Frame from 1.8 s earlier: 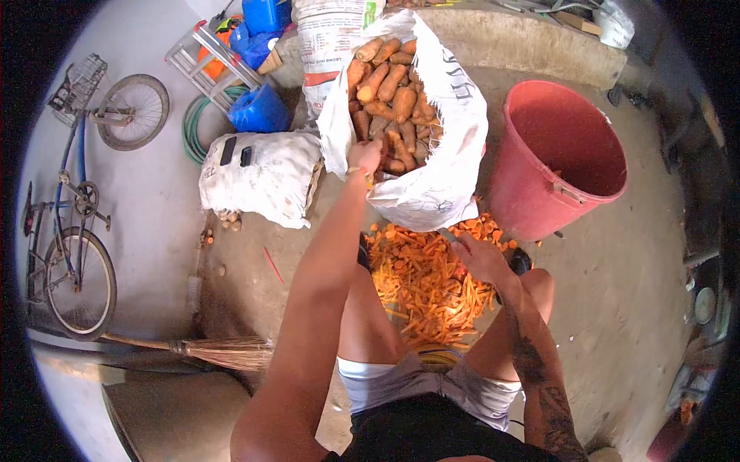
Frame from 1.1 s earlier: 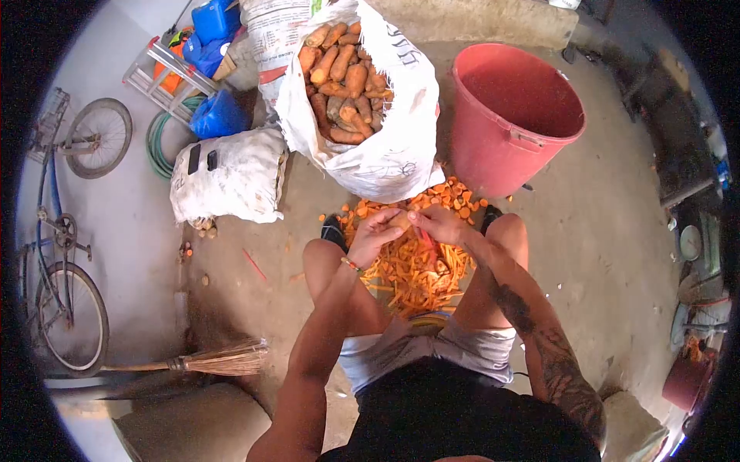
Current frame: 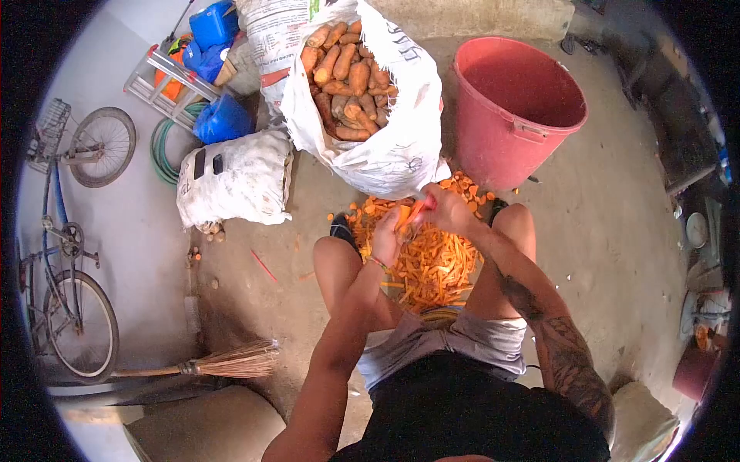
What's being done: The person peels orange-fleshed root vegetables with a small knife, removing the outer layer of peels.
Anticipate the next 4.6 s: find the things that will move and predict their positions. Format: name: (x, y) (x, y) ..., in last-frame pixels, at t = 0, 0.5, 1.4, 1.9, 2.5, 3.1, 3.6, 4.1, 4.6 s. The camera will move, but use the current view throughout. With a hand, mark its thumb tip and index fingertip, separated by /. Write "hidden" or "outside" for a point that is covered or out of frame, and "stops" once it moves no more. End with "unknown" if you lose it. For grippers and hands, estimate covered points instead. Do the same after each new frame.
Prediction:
small red-handled knife: (424, 199) (419, 202) (453, 163) (443, 178) (414, 218) (464, 168) (432, 178) (425, 187) (424, 199)
red vegetable peeler: (410, 219) (407, 223) (429, 180) (421, 196) (442, 190) (465, 183) (437, 207) (424, 228) (405, 228)
short carrot: (401, 217) (398, 216) (397, 220) (400, 222) (408, 215) (517, 75) hidden hidden hidden
stubby carrot: hidden hidden hidden hidden hidden hidden hidden (400, 193) (400, 218)
left hand: (393, 204)/(406, 206) (391, 205)/(405, 205) (388, 206)/(403, 210) (389, 209)/(403, 214) (391, 210)/(403, 211) (356, 136)/(358, 137) (371, 115)/(368, 117) (398, 197)/(397, 186) (389, 206)/(404, 206)
right hand: (421, 213)/(428, 191) (420, 210)/(425, 194) (438, 179)/(450, 166) (431, 191)/(443, 175) (406, 232)/(425, 221) (467, 149)/(462, 164) (427, 185)/(437, 184) (422, 200)/(424, 200) (413, 216)/(421, 199)

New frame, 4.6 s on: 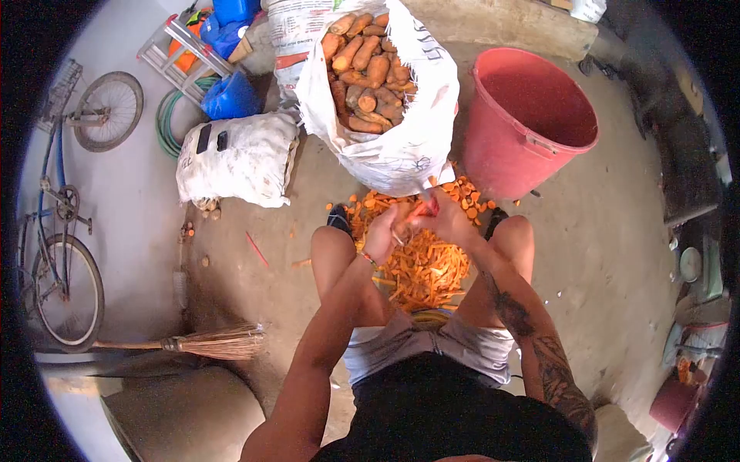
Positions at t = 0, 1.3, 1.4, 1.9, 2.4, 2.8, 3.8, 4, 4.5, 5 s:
small red-handled knife: (429, 200) (438, 190) (450, 181) (444, 187) (444, 188) (426, 202) (420, 205) (418, 207) (418, 214) (464, 179)
red vegetable peeler: (407, 226) (415, 213) (430, 197) (423, 204) (422, 205) (407, 228) (419, 242) (416, 247) (427, 256) (443, 236)
stubby carrot: (404, 216) (402, 222) (401, 223) (401, 221) (402, 221) (402, 215) (405, 213) (408, 215) (407, 222) (539, 88)
left hand: (394, 202)/(408, 204) (398, 204)/(410, 212) (397, 205)/(410, 213) (395, 203)/(411, 209) (396, 204)/(411, 210) (397, 205)/(413, 208) (393, 204)/(409, 203) (396, 208)/(414, 207) (399, 214)/(408, 218) (371, 107)/(361, 100)
right hand: (417, 215)/(426, 200) (430, 194)/(434, 186) (436, 192)/(441, 182) (428, 194)/(435, 186) (431, 197)/(441, 185) (427, 204)/(438, 190) (412, 226)/(421, 199) (409, 225)/(422, 207) (409, 226)/(424, 223) (458, 176)/(466, 182)

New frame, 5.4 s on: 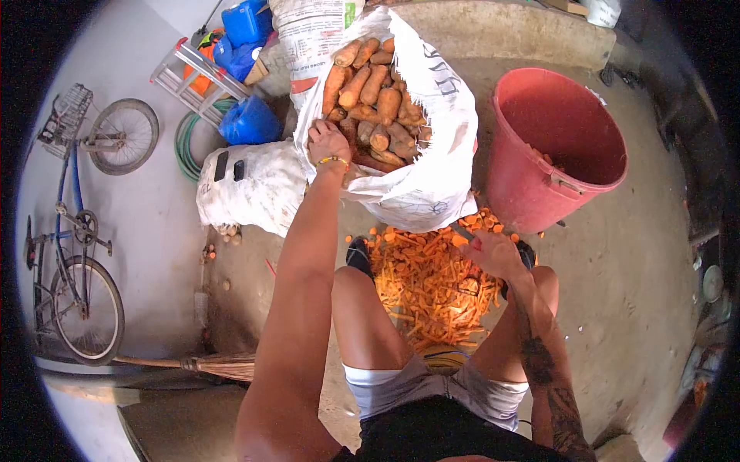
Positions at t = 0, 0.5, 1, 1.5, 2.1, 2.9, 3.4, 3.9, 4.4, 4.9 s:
small red-handled knife: (467, 236) (476, 240) (457, 233) (442, 258) (471, 228) (473, 228) (459, 246) (467, 231) (450, 242) (448, 249)
red vegetable peeler: (469, 277) (479, 282) (456, 275) (458, 300) (448, 247) (451, 247) (435, 266) (444, 252) (425, 274) (425, 277)
tapered carrot: hidden (328, 134) (401, 225) (425, 273) (420, 275) (419, 273) (419, 273) (423, 278) (419, 250) (419, 255)
left hand: (334, 134)/(328, 127) (338, 145)/(329, 132) (392, 233)/(397, 211) (420, 273)/(427, 259) (411, 266)/(429, 263) (410, 264)/(430, 262) (410, 259)/(430, 266) (414, 262)/(429, 261) (407, 254)/(426, 246) (412, 257)/(427, 250)
right hand: (463, 249)/(476, 245) (472, 253)/(485, 251) (454, 247)/(458, 247) (434, 268)/(448, 264) (451, 243)/(461, 229) (455, 240)/(464, 222) (453, 250)/(450, 235) (458, 233)/(475, 213) (441, 266)/(453, 243) (438, 267)/(453, 242)

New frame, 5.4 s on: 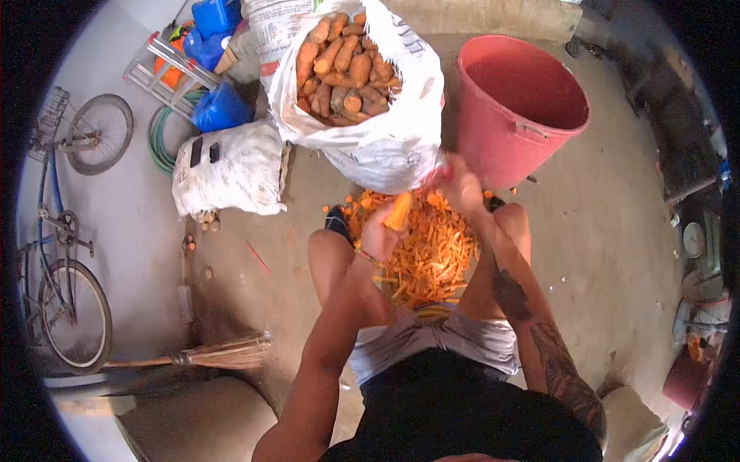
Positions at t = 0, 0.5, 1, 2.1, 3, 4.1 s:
small red-handled knife: (444, 167) (430, 191) (438, 163) (407, 210) (450, 160) (433, 174)
red vegetable peeler: (425, 185) (412, 212) hidden (419, 242) (451, 191) hidden
tapered carrot: (398, 211) (399, 214) (394, 215) (398, 212) (529, 86) hidden
left hand: (388, 203)/(404, 198) (392, 202)/(408, 201) (382, 201)/(395, 197) (380, 198)/(399, 199) (330, 92)/(314, 86) (321, 102)/(331, 102)
right hand: (432, 177)/(438, 165) (424, 195)/(433, 176) (431, 180)/(443, 171) (399, 228)/(408, 204) (440, 160)/(440, 165) (428, 186)/(435, 181)

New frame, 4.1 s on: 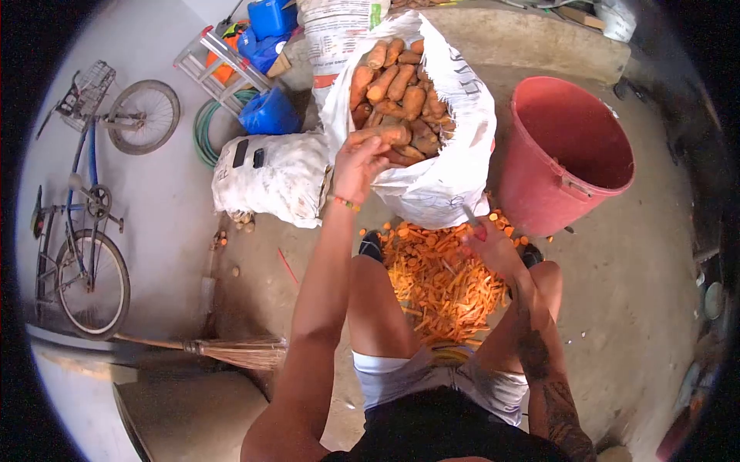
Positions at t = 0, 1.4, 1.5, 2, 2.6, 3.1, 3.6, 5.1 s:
small red-handled knife: (474, 223) (498, 209) (461, 246) (477, 231) (450, 249) (465, 240) (478, 227) (447, 256)
red vegetable peeler: hidden (469, 220) (438, 266) (453, 247) (445, 257) (439, 264) (456, 243) (446, 292)
long slender carrot: (380, 136) (426, 263) stops
left hand: (372, 138)/(382, 138) (423, 249)/(437, 250) (424, 251)/(439, 248) (424, 250)/(440, 251) (425, 246)/(439, 248) (425, 248)/(439, 253) (423, 252)/(438, 250) (420, 247)/(434, 250)
right hand: (468, 235)/(475, 230) (472, 222)/(484, 218) (446, 253)/(454, 240) (460, 238)/(466, 232) (446, 259)/(457, 244) (452, 251)/(464, 231) (460, 239)/(473, 223) (436, 277)/(455, 265)

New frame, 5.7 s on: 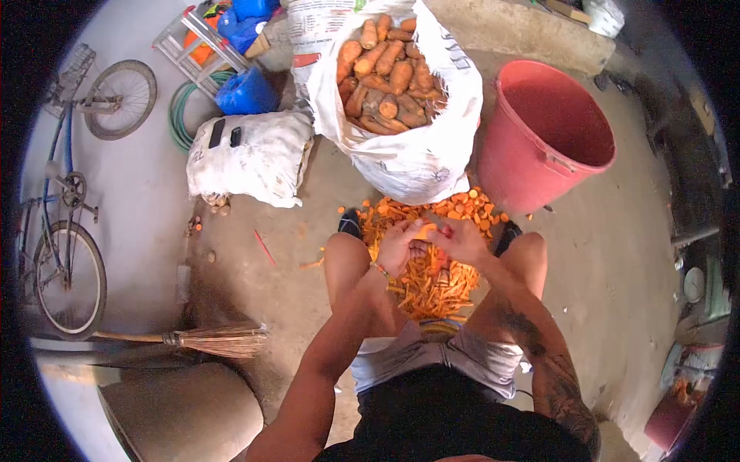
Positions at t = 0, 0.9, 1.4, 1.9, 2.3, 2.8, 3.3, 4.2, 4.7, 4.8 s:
small red-handled knife: (439, 225) (456, 193) (460, 186) (441, 218) (430, 221) (452, 209) (475, 187) (452, 208) (464, 199) (455, 210)
red vegetable peeler: (444, 266) (451, 237) (455, 221) (446, 260) (455, 266) (433, 232) (454, 200) (429, 237) (438, 223) (433, 227)
thick carrot: (388, 107) (391, 133) (392, 150) (427, 228) (422, 233) (422, 228) stops
left hand: (417, 219)/(422, 227) (401, 112)/(382, 112) (398, 148)/(396, 135) (437, 242)/(432, 222) (430, 227)/(432, 226) (421, 213)/(436, 215) (415, 215)/(432, 217) (418, 209)/(434, 207) (412, 210)/(431, 211) (411, 208)/(428, 209)
right hand: (428, 233)/(441, 232) (455, 204)/(466, 203) (455, 194)/(461, 201) (435, 243)/(445, 224) (430, 233)/(445, 231) (442, 221)/(447, 201) (456, 198)/(469, 186) (445, 222)/(453, 205) (446, 214)/(457, 198) (448, 214)/(457, 197)

